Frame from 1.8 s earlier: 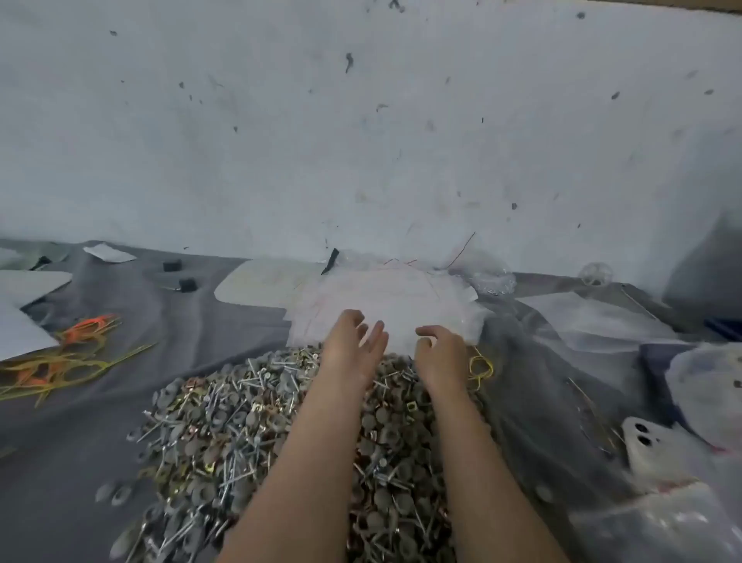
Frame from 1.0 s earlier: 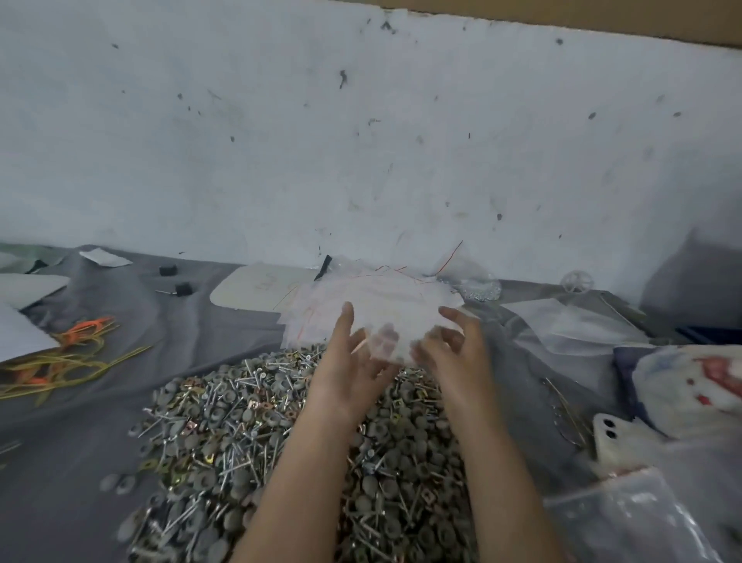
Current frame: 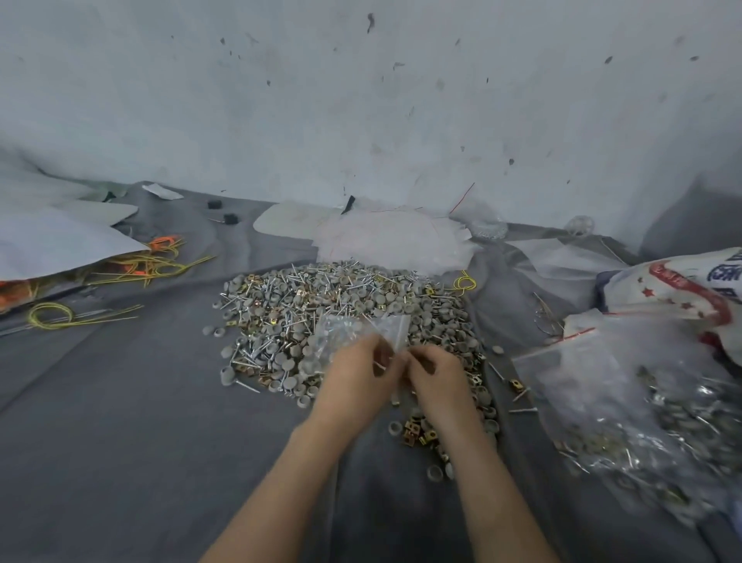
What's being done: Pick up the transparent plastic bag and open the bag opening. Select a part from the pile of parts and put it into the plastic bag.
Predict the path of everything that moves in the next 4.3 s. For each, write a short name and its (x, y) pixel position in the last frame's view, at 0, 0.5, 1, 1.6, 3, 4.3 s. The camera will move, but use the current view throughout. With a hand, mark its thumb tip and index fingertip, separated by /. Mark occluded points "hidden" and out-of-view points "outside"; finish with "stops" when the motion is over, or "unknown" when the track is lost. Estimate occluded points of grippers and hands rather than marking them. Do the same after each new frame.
small transparent zip bag: (357, 341) (366, 332) (340, 316) (345, 318) (350, 303) (325, 297)
left hand: (403, 350)/(392, 355) (380, 360)/(390, 376) (379, 342)/(383, 350) (383, 346)/(383, 355) (354, 303)/(375, 307) (369, 306)/(344, 289)
right hand: (403, 353)/(395, 358) (393, 359)/(392, 356) (384, 334)/(386, 330) (391, 335)/(384, 331) (426, 311)/(359, 315) (365, 334)/(369, 328)

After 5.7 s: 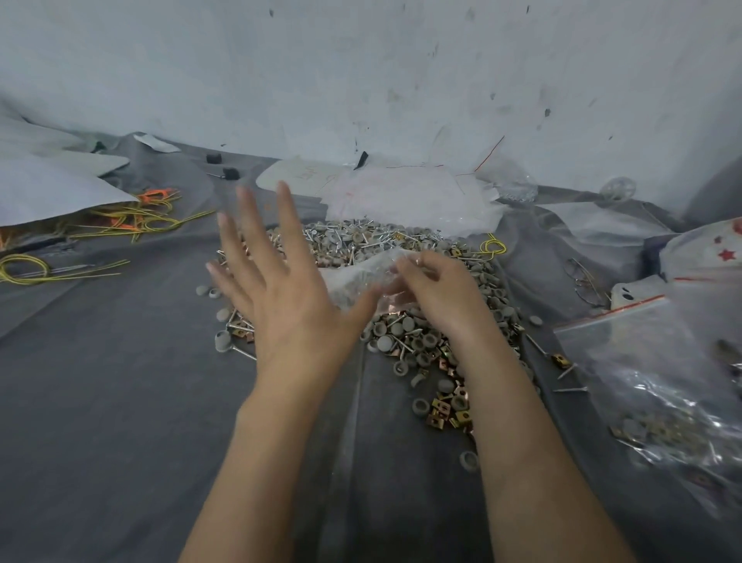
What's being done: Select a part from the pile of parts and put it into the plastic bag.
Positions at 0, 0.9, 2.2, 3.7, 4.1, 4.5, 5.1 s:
small transparent zip bag: (354, 282) (223, 325) (280, 351) (289, 346) stops
left hand: (386, 276)/(272, 174) (262, 275)/(186, 191) (363, 310)/(325, 245) (373, 325)/(324, 238) (363, 316)/(307, 236) (367, 322)/(316, 236) (363, 315)/(309, 236)
right hand: (397, 259)/(386, 264) (239, 321)/(254, 301) (384, 300)/(378, 295) (366, 289)/(355, 283) (371, 313)/(368, 306) (386, 287)/(391, 286) (379, 299)/(380, 296)

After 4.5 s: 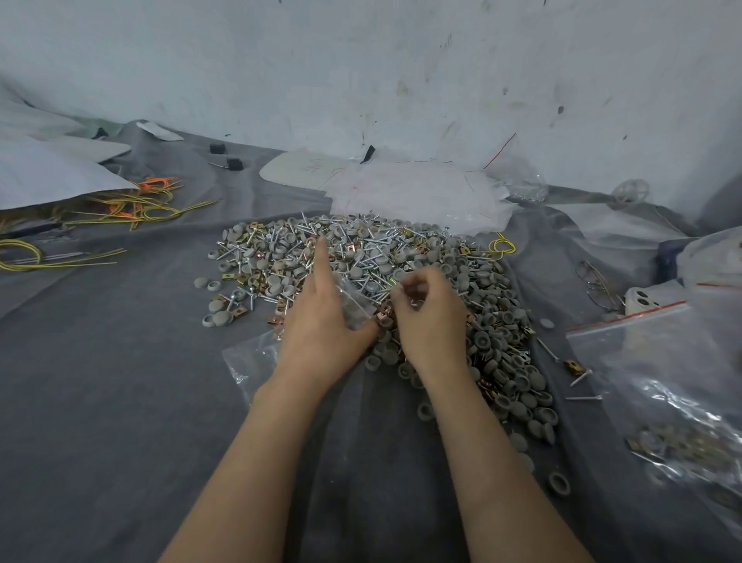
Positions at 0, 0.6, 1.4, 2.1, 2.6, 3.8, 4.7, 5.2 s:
gray plastic cap: hidden hidden hidden (408, 304) (374, 289) hidden hidden hidden
left hand: (371, 320)/(320, 228) (367, 312)/(313, 228) (378, 319)/(333, 230) (377, 318)/(328, 231) (380, 315)/(334, 233) stops
right hand: (393, 284)/(398, 283) (385, 296)/(386, 293) (378, 280)/(381, 275) (408, 291)/(408, 292) (373, 284)/(375, 281) (409, 273)/(414, 273) (400, 311)/(403, 313) (375, 282)/(370, 276)

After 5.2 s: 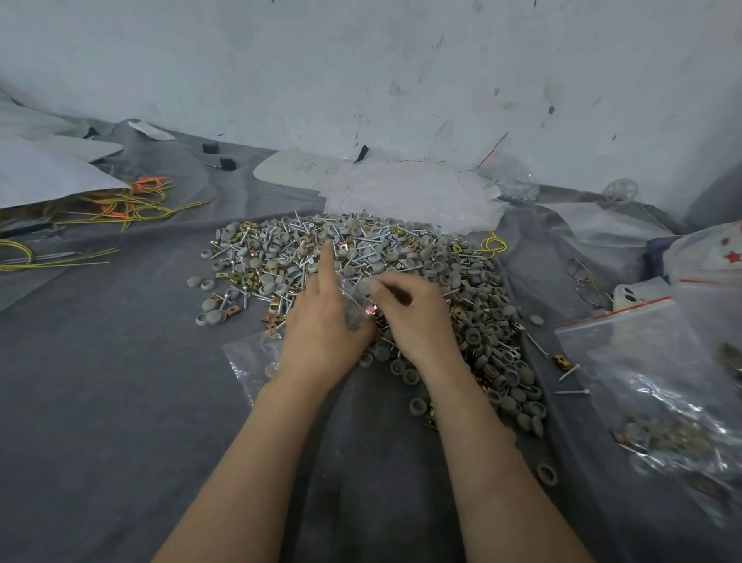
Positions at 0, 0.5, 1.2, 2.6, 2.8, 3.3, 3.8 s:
small transparent zip bag: (288, 341) (306, 279) (320, 343) (298, 329) (297, 330) (309, 337) (308, 337)
left hand: (371, 318)/(326, 233) (352, 239)/(248, 173) (399, 313)/(363, 239) (359, 283)/(306, 230) (360, 283)/(305, 231) (383, 307)/(341, 236) (380, 304)/(338, 235)
right hand: (367, 280)/(362, 275) (440, 294)/(442, 285) (448, 271)/(445, 263) (373, 300)/(376, 286) (376, 298)/(378, 290) (398, 266)/(399, 263) (389, 301)/(394, 287)

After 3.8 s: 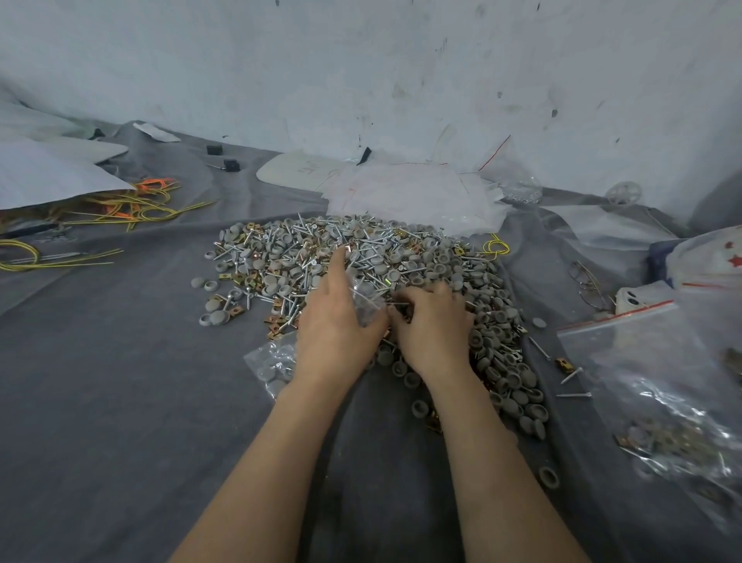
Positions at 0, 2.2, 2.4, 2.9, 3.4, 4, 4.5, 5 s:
small transparent zip bag: (311, 338) (336, 335) (345, 337) (332, 332) (314, 317) (315, 319) (325, 328) (321, 328)
small brass clip nut: hidden (427, 289) (426, 280) (397, 272) hidden hidden hidden hidden
left hand: (383, 306)/(341, 237) (421, 300)/(373, 238) (431, 351)/(369, 256) (411, 312)/(352, 237) (370, 273)/(305, 229) (372, 277)/(310, 232) (398, 297)/(350, 239) (388, 289)/(333, 235)
right hand: (391, 303)/(396, 289) (425, 282)/(422, 277) (431, 280)/(425, 269) (399, 269)/(403, 265) (378, 319)/(383, 309) (387, 297)/(390, 296) (413, 264)/(404, 256) (407, 302)/(409, 284)

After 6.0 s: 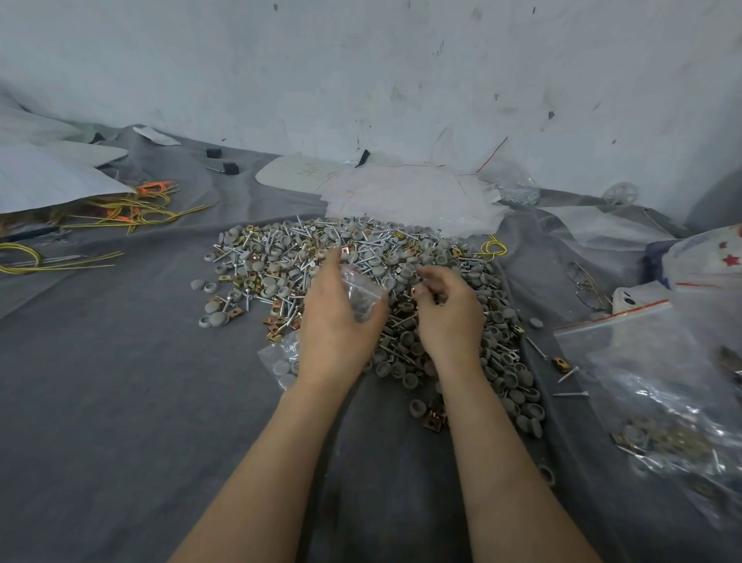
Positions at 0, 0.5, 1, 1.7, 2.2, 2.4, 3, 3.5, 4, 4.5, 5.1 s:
small brass clip nut: (417, 284) (403, 274) hidden hidden hidden hidden hidden hidden hidden hidden hidden
small brass clip nut: hidden hidden hidden hidden hidden hidden hidden hidden (416, 287) (421, 271) hidden
right hand: (421, 282)/(415, 265) (412, 271)/(402, 262) (422, 306)/(418, 292) (403, 300)/(413, 297) (395, 274)/(397, 266) (393, 272)/(383, 265) (390, 318)/(406, 308) (385, 309)/(395, 305) (411, 283)/(415, 285) (414, 270)/(414, 268) (418, 259)/(418, 245)

